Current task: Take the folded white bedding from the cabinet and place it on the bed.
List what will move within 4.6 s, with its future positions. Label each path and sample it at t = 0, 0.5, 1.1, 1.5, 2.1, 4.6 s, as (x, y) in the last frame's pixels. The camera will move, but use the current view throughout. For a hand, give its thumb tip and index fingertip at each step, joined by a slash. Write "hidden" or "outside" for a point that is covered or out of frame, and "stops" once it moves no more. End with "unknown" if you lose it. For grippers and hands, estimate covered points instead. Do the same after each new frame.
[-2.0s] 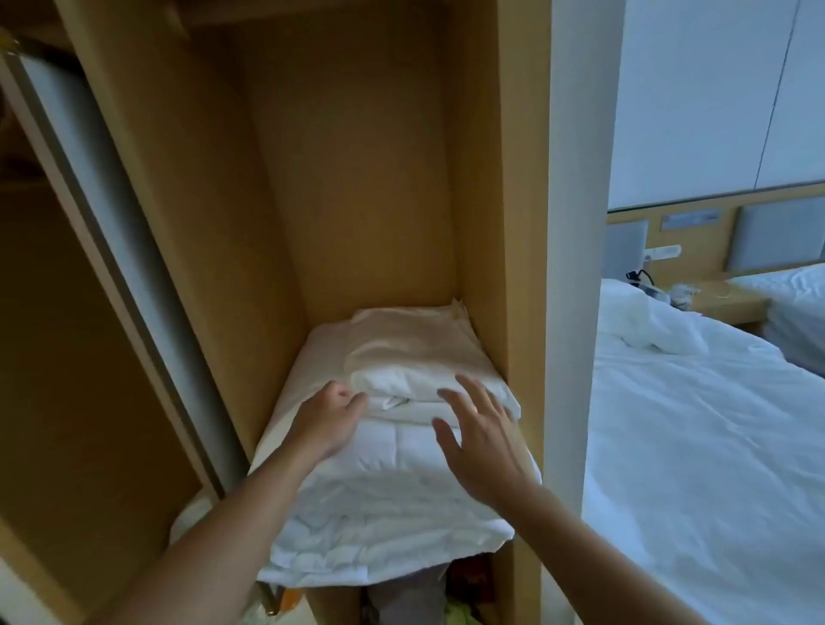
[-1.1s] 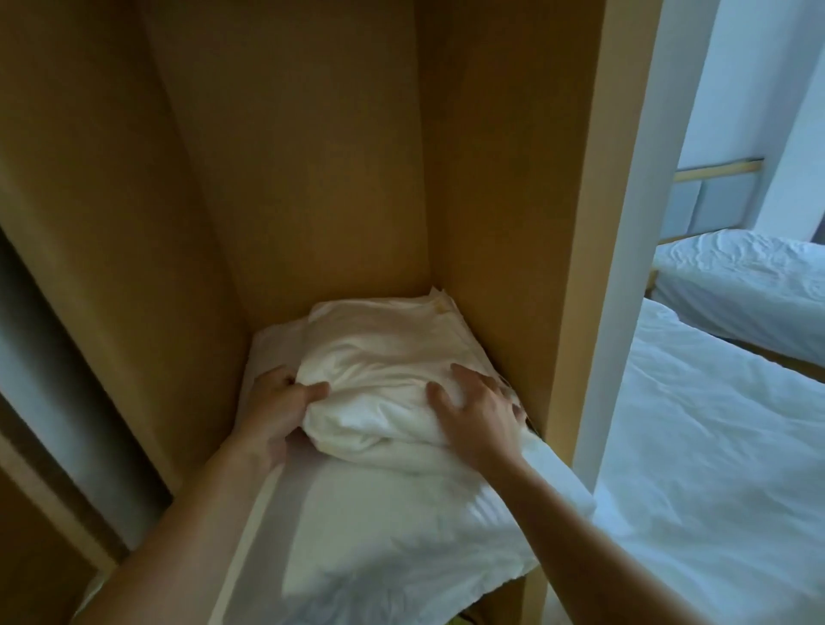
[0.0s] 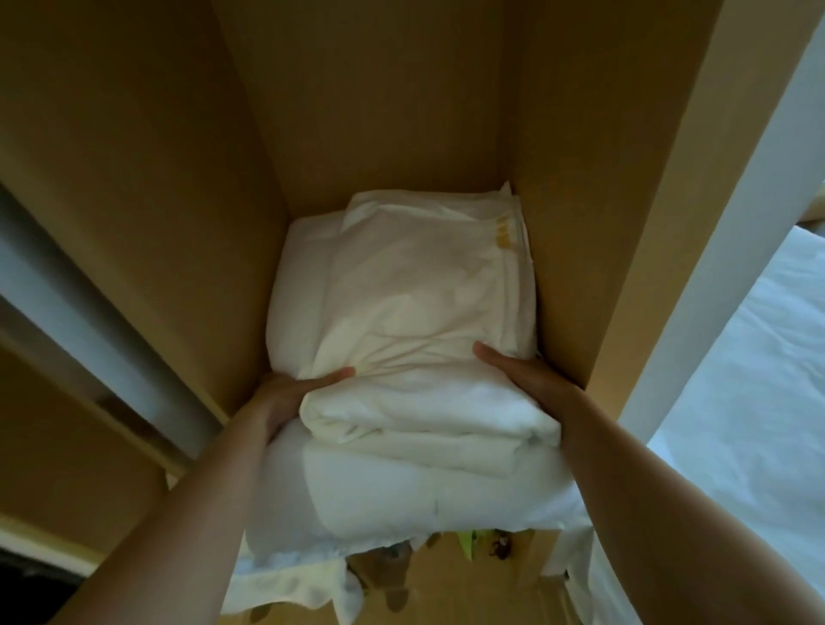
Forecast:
white duvet cover with yellow lettering: (428, 322) (432, 367) (434, 355) (437, 376) (446, 413) hidden
folded white quilted duvet: (380, 451) (362, 464) (363, 453) (362, 453) (362, 484) hidden
left hand: (358, 367)/(283, 379) (350, 441)/(276, 434) (359, 439)/(266, 424) (342, 442)/(277, 423) (343, 494)/(286, 469) unknown
right hand: (476, 340)/(521, 341) (477, 407)/(528, 406) (482, 385)/(512, 390) (495, 404)/(521, 412) (510, 444)/(529, 444) unknown

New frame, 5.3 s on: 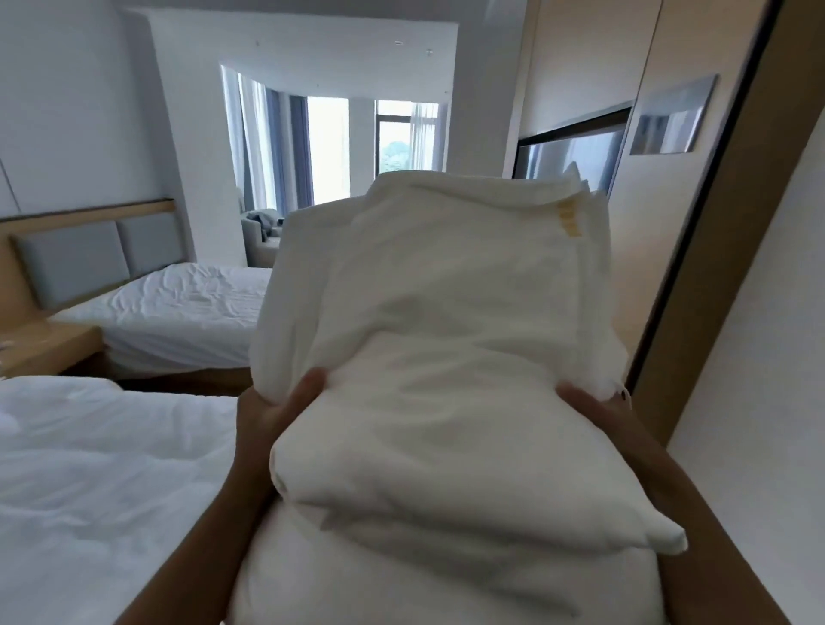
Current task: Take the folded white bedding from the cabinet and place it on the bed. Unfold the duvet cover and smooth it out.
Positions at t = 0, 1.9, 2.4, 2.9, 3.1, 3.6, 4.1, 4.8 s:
white duvet cover with yellow lettering: (464, 354) hidden hidden hidden (291, 267) (288, 257) (287, 254) (268, 237)
folded white quilted duvet: (400, 535) hidden hidden hidden (276, 299) (270, 290) stops

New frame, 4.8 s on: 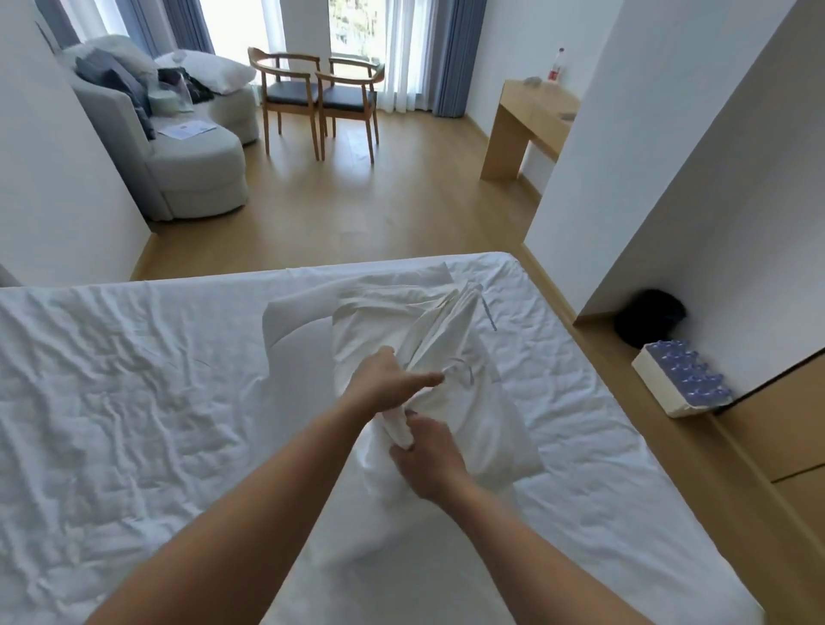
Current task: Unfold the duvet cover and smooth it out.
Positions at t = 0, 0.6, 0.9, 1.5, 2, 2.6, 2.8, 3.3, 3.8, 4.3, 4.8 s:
white duvet cover with yellow lettering: (425, 380) (401, 395) (390, 412) (403, 441) (418, 445) (406, 455) (407, 455) (411, 439) (445, 518) outside outside
left hand: (444, 373)/(401, 363) (349, 440)/(353, 430) (359, 483)/(360, 462) (385, 360)/(435, 270) (412, 343)/(452, 323) (415, 328)/(391, 329) (422, 309)/(393, 314) (370, 252)/(357, 232) (322, 366)/(317, 383) outside/(59, 619) unknown
right hand: (397, 440)/(388, 436) (397, 384)/(384, 398) (376, 394)/(381, 391) (403, 405)/(412, 381) (421, 411)/(416, 399) (414, 387)/(462, 398) (394, 364)/(433, 349) (387, 277)/(379, 283) (477, 313)/(465, 324) unknown

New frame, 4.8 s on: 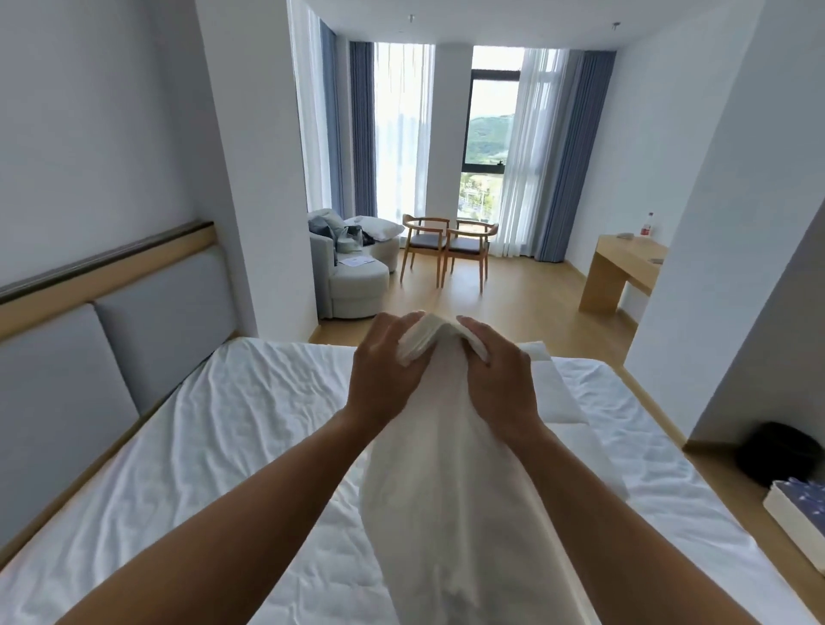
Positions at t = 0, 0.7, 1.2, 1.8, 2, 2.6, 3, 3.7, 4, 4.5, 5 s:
white duvet cover with yellow lettering: (451, 490) (311, 429) (303, 403) (321, 420) (332, 434) (295, 357) (272, 352) (255, 370) (251, 357) (237, 371) (242, 360)
left hand: (437, 346)/(418, 316) (339, 343)/(338, 338) (313, 305)/(303, 312) (317, 312)/(311, 309) (328, 368)/(315, 348) (317, 386)/(290, 379) (269, 312)/(268, 315) (271, 284)/(275, 292) (268, 272)/(272, 279) (278, 286)/(283, 287) (249, 357)/(234, 305)
right hand: (466, 337)/(460, 314) (343, 306)/(331, 288) (332, 306)/(333, 310) (318, 380)/(324, 385) (332, 355)/(333, 363) (319, 296)/(315, 296) (312, 273)/(306, 279) (312, 300)/(308, 319) (275, 331)/(291, 323) (246, 330)/(254, 329) (265, 291)/(266, 294)

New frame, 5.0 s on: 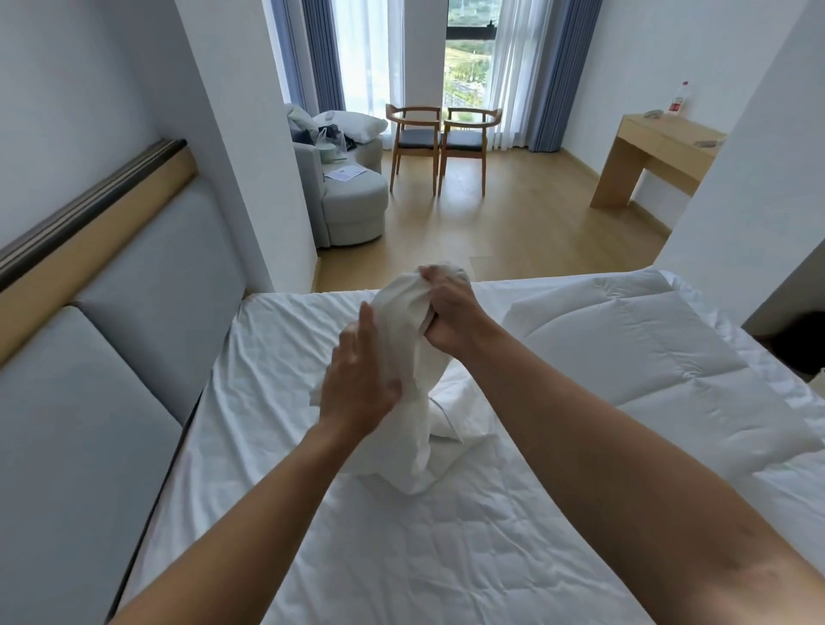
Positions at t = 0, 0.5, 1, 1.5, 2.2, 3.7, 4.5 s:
white duvet cover with yellow lettering: (410, 393) (392, 380) (428, 429) (491, 606) outside (495, 486) (465, 526)
left hand: (408, 383)/(365, 303) (329, 347)/(334, 345) (360, 339)/(357, 364) (451, 427)/(455, 464) (478, 526)/(491, 505) (456, 479)/(447, 469) (433, 587)/(433, 560)
right hand: (413, 272)/(419, 278) (452, 244)/(438, 249) (491, 283)/(485, 290) (495, 499)/(520, 451) (450, 533)/(447, 510) (587, 449)/(561, 445) (541, 582)/(550, 586)

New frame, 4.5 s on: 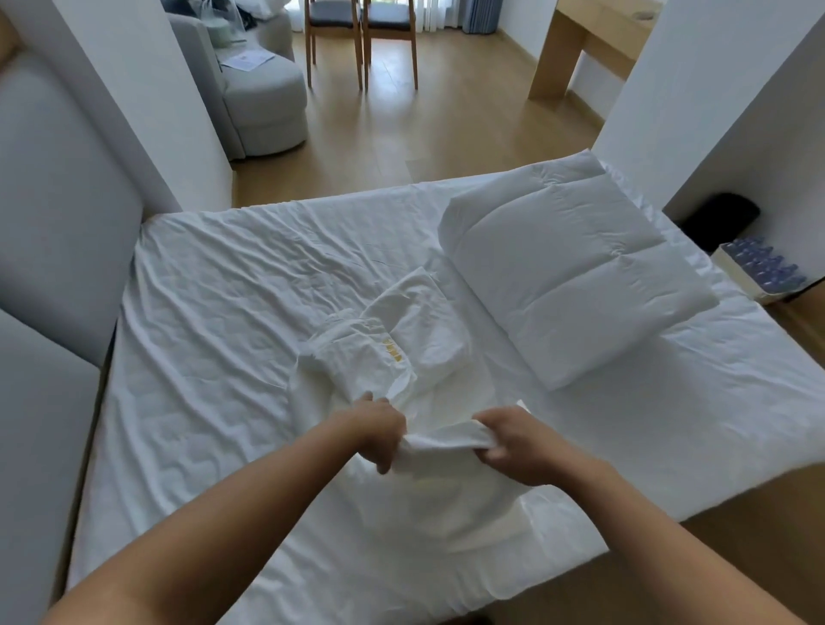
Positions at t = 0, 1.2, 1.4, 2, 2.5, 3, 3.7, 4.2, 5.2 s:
white duvet cover with yellow lettering: (412, 412) (394, 414) (395, 424) (382, 436) (354, 413) (262, 329) (261, 305) (175, 270) (168, 56)
left hand: (387, 469)/(385, 447) (322, 356)/(321, 357) (332, 303)/(326, 286) (332, 331)/(341, 369) (333, 291)/(338, 288) (196, 171)/(214, 178) (191, 164)/(207, 190) (60, 51)/outside (290, 249)/(260, 220)
right hand: (485, 446)/(492, 447) (417, 413)/(433, 425) (384, 380)/(383, 389) (310, 254)/(331, 273) (249, 248)/(290, 266) (320, 285)/(331, 316) (228, 227)/(230, 228) outside unknown

